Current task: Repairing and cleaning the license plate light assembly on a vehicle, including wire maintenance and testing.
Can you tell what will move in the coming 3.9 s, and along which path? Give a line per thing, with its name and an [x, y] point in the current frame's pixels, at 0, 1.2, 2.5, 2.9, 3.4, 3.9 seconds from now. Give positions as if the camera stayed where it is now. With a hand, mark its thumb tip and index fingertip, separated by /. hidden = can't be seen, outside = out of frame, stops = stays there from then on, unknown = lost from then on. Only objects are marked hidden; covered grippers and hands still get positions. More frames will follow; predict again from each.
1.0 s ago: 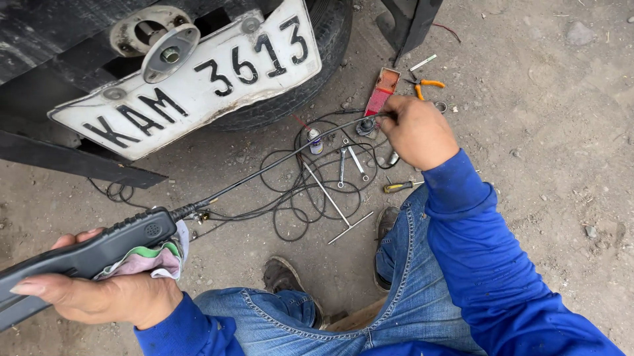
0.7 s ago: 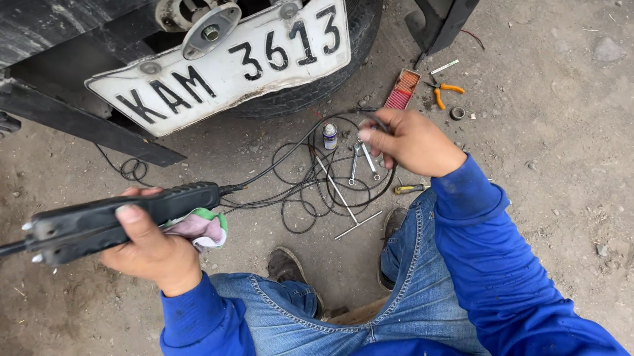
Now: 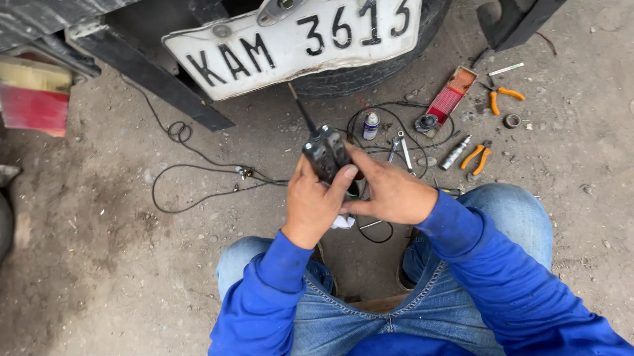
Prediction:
black corded soldering gun: [330, 158] [364, 154] [396, 138] [419, 116] [371, 158] [418, 104]
pink, green and white rag: [343, 221] [336, 217] [346, 180] [365, 151] [308, 141] [291, 153]
left hand: [352, 168]/[324, 153] [356, 177]/[336, 143] [360, 194]/[347, 134] [360, 186]/[359, 165] [307, 156]/[295, 132] [289, 153]/[272, 159]
right hand: [341, 213]/[340, 147] [347, 194]/[341, 165] [364, 193]/[356, 162] [374, 162]/[392, 113] [365, 155]/[377, 139] [426, 127]/[431, 109]

